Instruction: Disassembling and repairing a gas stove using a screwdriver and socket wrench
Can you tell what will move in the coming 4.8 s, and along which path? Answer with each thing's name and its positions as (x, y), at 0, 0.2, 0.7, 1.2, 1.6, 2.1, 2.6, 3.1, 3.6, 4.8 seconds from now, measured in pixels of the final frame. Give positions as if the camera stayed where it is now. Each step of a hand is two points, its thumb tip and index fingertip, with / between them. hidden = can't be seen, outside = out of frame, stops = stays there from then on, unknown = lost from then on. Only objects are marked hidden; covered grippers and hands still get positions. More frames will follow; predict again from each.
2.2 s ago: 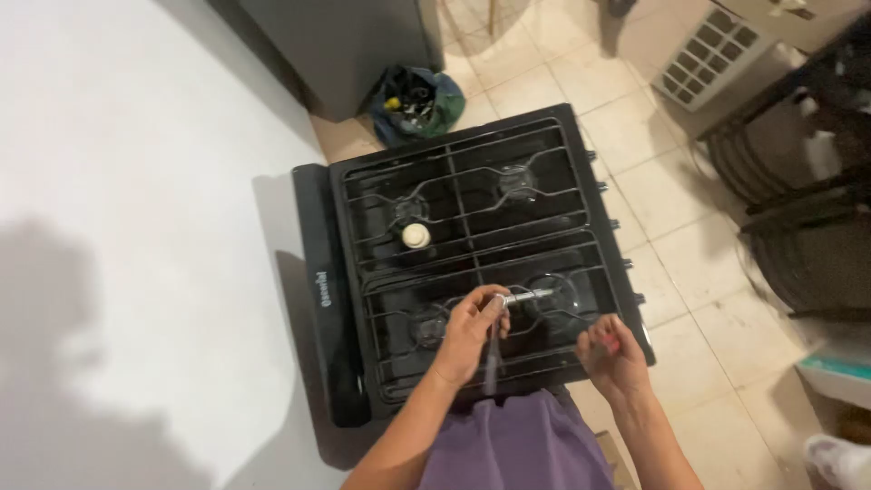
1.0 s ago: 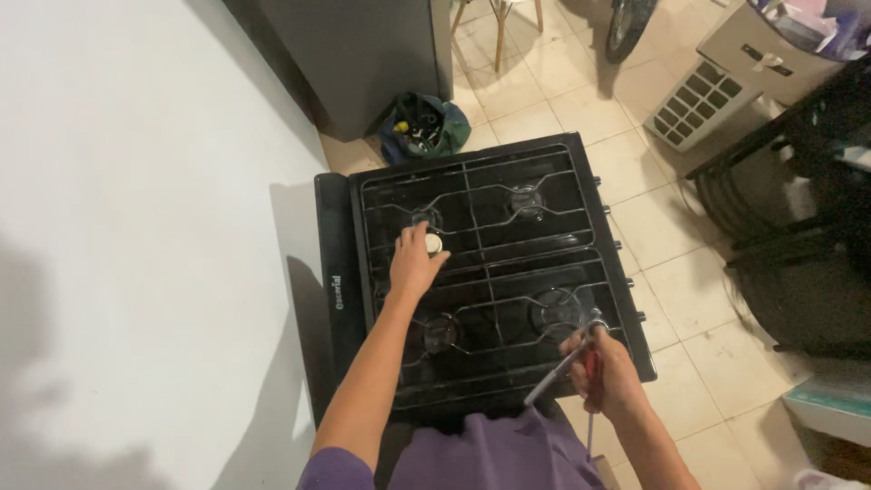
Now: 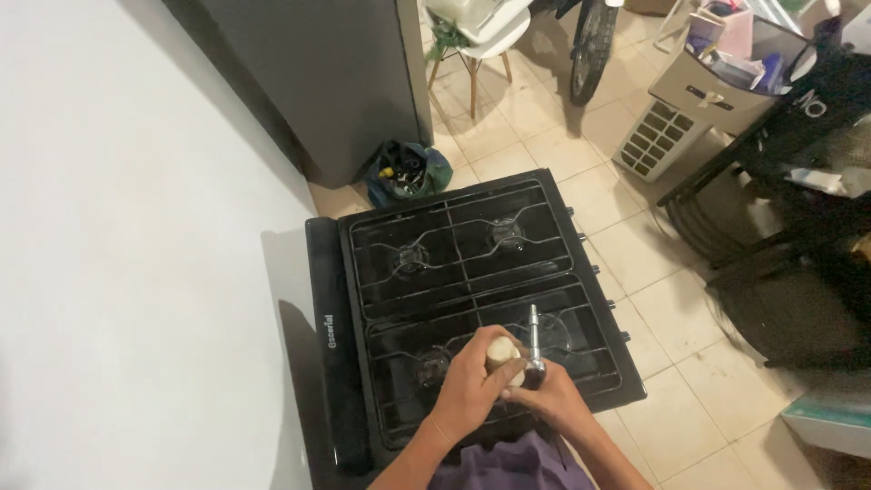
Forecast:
chrome ratchet socket wrench: (535, 359) (534, 371) (536, 390) (650, 405) (716, 383) (730, 360) (718, 384) (720, 386) (726, 382) (754, 457)
red-handled screwdriver: (559, 444) (569, 449) (592, 461) (615, 474) (679, 450) (703, 428) (685, 450) (676, 450) (683, 448) outside
small cream plastic jar: (505, 357) (497, 362) (502, 380) (625, 381) (688, 360) (701, 342) (689, 361) (693, 361) (702, 355) (723, 421)
black wire stove grate: (457, 245) (457, 245) (457, 245) (457, 245) (457, 245) (459, 241) (465, 235) (484, 265) (492, 336) (489, 341)
left hand: (524, 356)/(519, 344) (526, 365)/(508, 345) (533, 380)/(520, 378) (503, 353)/(489, 323) (481, 314)/(463, 280) (448, 288)/(441, 285) (450, 266)/(435, 266) (466, 299)/(449, 302) (482, 388)/(465, 392) (486, 383)/(470, 379)
right hand: (498, 392)/(498, 364) (495, 385)/(494, 361) (495, 410)/(503, 399) (607, 409)/(614, 415) (671, 385)/(684, 407) (686, 366)/(687, 375) (672, 384)/(682, 397) (671, 384)/(678, 397) (679, 380)/(692, 398) (695, 437)/(707, 472)

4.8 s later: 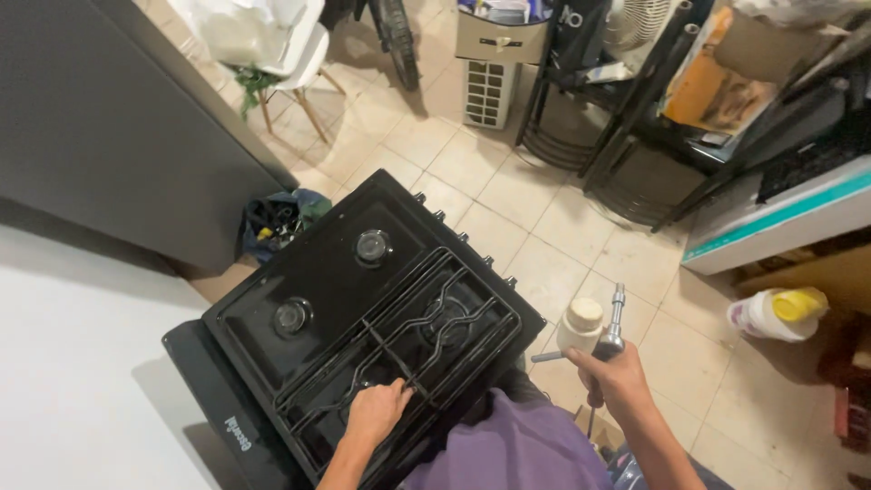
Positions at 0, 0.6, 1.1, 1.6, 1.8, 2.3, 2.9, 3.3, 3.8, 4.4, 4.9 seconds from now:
chrome ratchet socket wrench: (610, 342) (661, 242) (766, 132) (748, 72) (719, 58) (615, 69) (606, 164) (603, 160) (658, 134) outside outside
red-handled screwdriver: (593, 406) (658, 293) (779, 173) (749, 101) (711, 94) (628, 78) hidden hidden hidden hidden hidden
small cream plastic jar: (581, 324) (629, 232) (731, 126) (719, 70) (693, 58) (596, 82) (595, 175) (599, 178) (644, 154) outside outside
black wire stove grate: (395, 354) (395, 350) (495, 209) (528, 84) (518, 81) (516, 135) (507, 174) (508, 181) (511, 168) stops
black wire stove grate: (400, 362) (404, 356) (506, 211) (534, 85) (522, 81) (519, 135) (508, 174) (510, 181) (511, 168) stops
left hand: (413, 392)/(397, 396) (428, 408)/(416, 406) (530, 234)/(506, 238) (541, 81)/(533, 99) (529, 77)/(520, 97) (523, 127)/(521, 142) (514, 168)/(515, 176) (526, 175)/(521, 181) (525, 186)/(519, 193) (654, 242)/(654, 251) unknown
right hand: (566, 350)/(585, 374) (621, 252)/(640, 267) (735, 141)/(739, 145) (717, 77)/(743, 84) (689, 65)/(708, 69) (599, 81)/(594, 78) (589, 175)/(590, 168) (588, 180)/(590, 172) (654, 140)/(637, 150) outside (691, 7)/outside

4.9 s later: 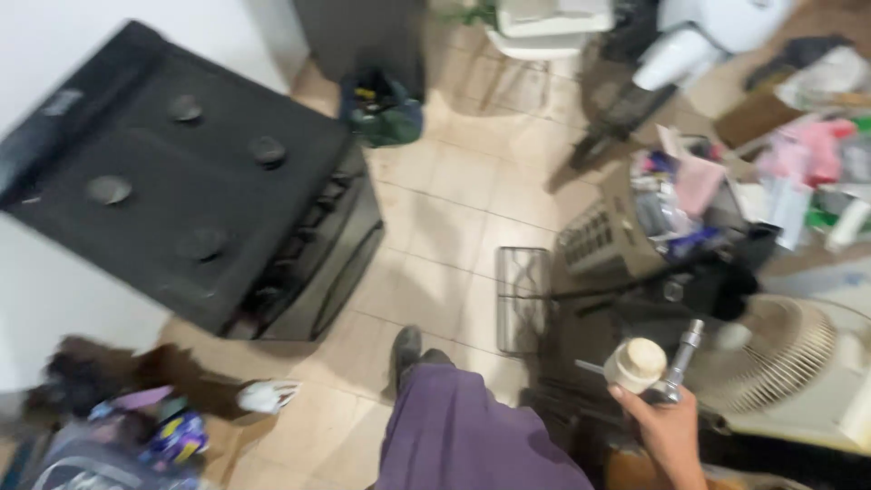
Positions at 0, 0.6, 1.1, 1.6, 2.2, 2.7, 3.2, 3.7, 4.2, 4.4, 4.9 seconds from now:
chrome ratchet socket wrench: (668, 388) (316, 266) (181, 220) (128, 170) (166, 186) stops
red-handled screwdriver: hidden (327, 322) hidden hidden hidden hidden (155, 315) (109, 333) (147, 280) (180, 249) (256, 171)
small cream plastic jar: (636, 365) (264, 252) (118, 214) (62, 131) (143, 114) (145, 106) (184, 128) stops
round black burner cap: (185, 109) (185, 109) (185, 109) (185, 109) (185, 109) (185, 109) (188, 106) (144, 69) (140, 91) (129, 81) (142, 84)
right hand: (614, 389)/(629, 391) (253, 278)/(269, 285) (109, 245)/(122, 236) (44, 150)/(64, 159) (125, 143)/(130, 168) (135, 157)/(154, 173) (134, 222)/(144, 231) (115, 247)/(112, 258) (155, 198)/(155, 203) (178, 176)/(187, 175) (249, 112)/(248, 115)

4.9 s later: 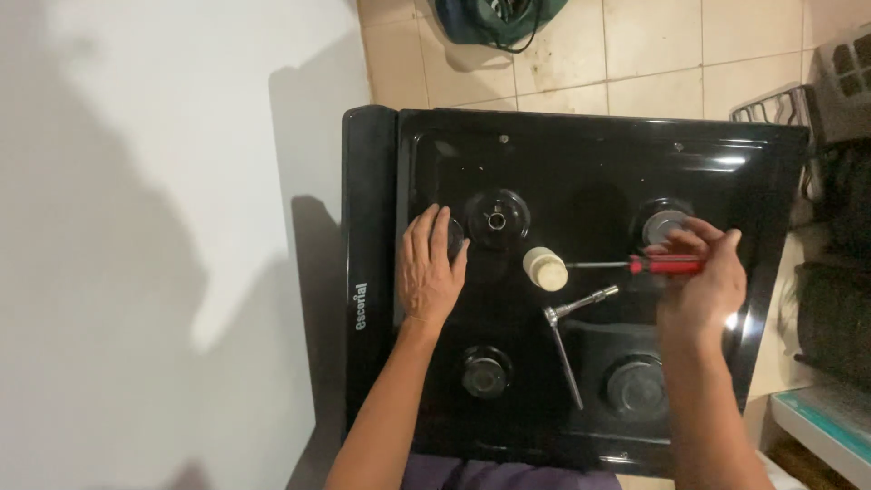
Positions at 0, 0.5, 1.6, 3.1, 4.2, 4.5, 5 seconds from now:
chrome ratchet socket wrench: (562, 353) (562, 353) (566, 373) (543, 244) (515, 221) (513, 224) (588, 194)
red-handled screwdriver: (642, 265) (592, 211) (568, 183) stops
left hand: (466, 238)/(446, 210) (476, 241)/(446, 209) (604, 321)/(608, 298) (499, 297)/(486, 285) (507, 292)/(496, 279) stops
right hand: (740, 238)/(694, 227) (590, 235)/(610, 204) (563, 428)/(587, 394) (534, 287)/(540, 253) (495, 243)/(512, 222) (498, 249)/(504, 221) (503, 256)/(499, 234)

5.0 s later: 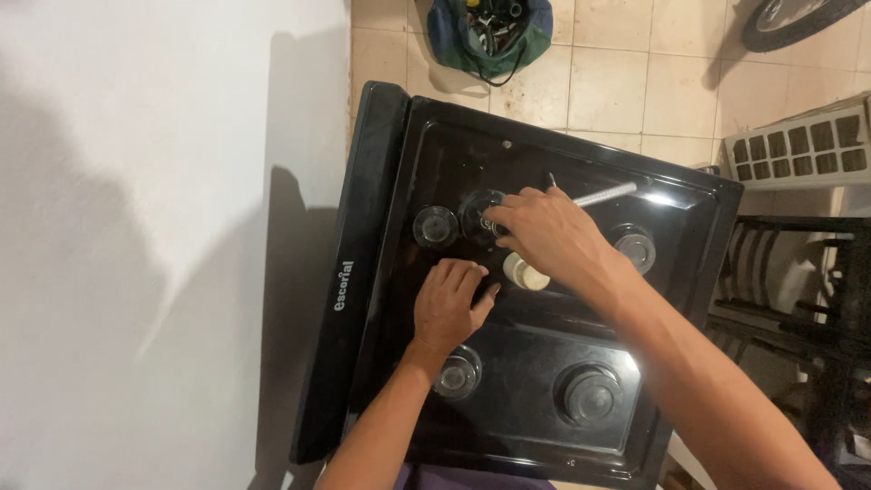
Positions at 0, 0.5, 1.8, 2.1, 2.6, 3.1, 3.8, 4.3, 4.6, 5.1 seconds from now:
chrome ratchet socket wrench: (578, 201) (506, 221) (575, 230) (579, 231) (597, 233) (563, 246) (549, 269) (551, 246) stops
left hand: (490, 287)/(485, 270) (491, 287)/(485, 271) (510, 221)/(502, 224) (505, 217)/(503, 223) (514, 226)/(513, 233) (511, 244)/(526, 209) (515, 248)/(526, 223) (513, 242)/(521, 215) stops
right hand: (501, 245)/(498, 225) (497, 242)/(513, 225) (506, 235)/(520, 229) (509, 234)/(520, 228) (511, 229)/(526, 225) (509, 232)/(519, 224) (581, 302)/(573, 291) (608, 266)/(593, 256) (609, 258)/(595, 251) (610, 254)/(594, 249)

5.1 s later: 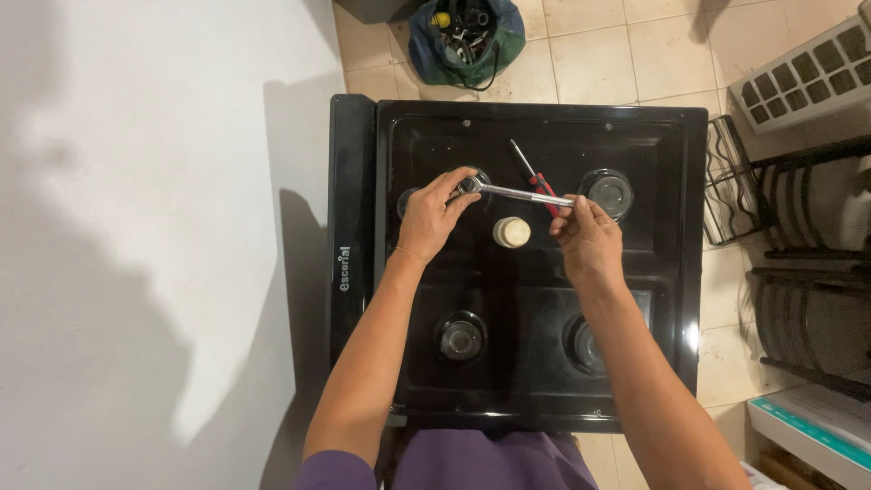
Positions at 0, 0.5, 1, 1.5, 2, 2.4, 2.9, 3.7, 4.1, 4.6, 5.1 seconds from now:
chrome ratchet socket wrench: (521, 195) (515, 172) (486, 138) (397, 174) (522, 138) (610, 252) (605, 294) (547, 241) (546, 241) hidden hidden
chrome socket extension: hidden hidden hidden hidden hidden hidden hidden (440, 206) (471, 174) (462, 179) (461, 181)
left hand: (478, 196)/(473, 171) (478, 195)/(467, 170) (475, 199)/(472, 178) (449, 199)/(442, 222) (480, 195)/(487, 177) (501, 280)/(499, 262) (568, 377)/(540, 375) (450, 215)/(454, 206) (481, 185)/(475, 171) (469, 185)/(463, 174) (462, 187)/(458, 175)
right hand: (580, 197)/(567, 197) (578, 149)/(568, 150) (480, 129)/(486, 119) (416, 188)/(403, 173) (518, 170)/(515, 133) (599, 256)/(598, 232) (604, 314)/(584, 291) (556, 265)/(562, 253) (552, 264)/(560, 252) (462, 191)/(467, 168) (463, 191)/(468, 178)

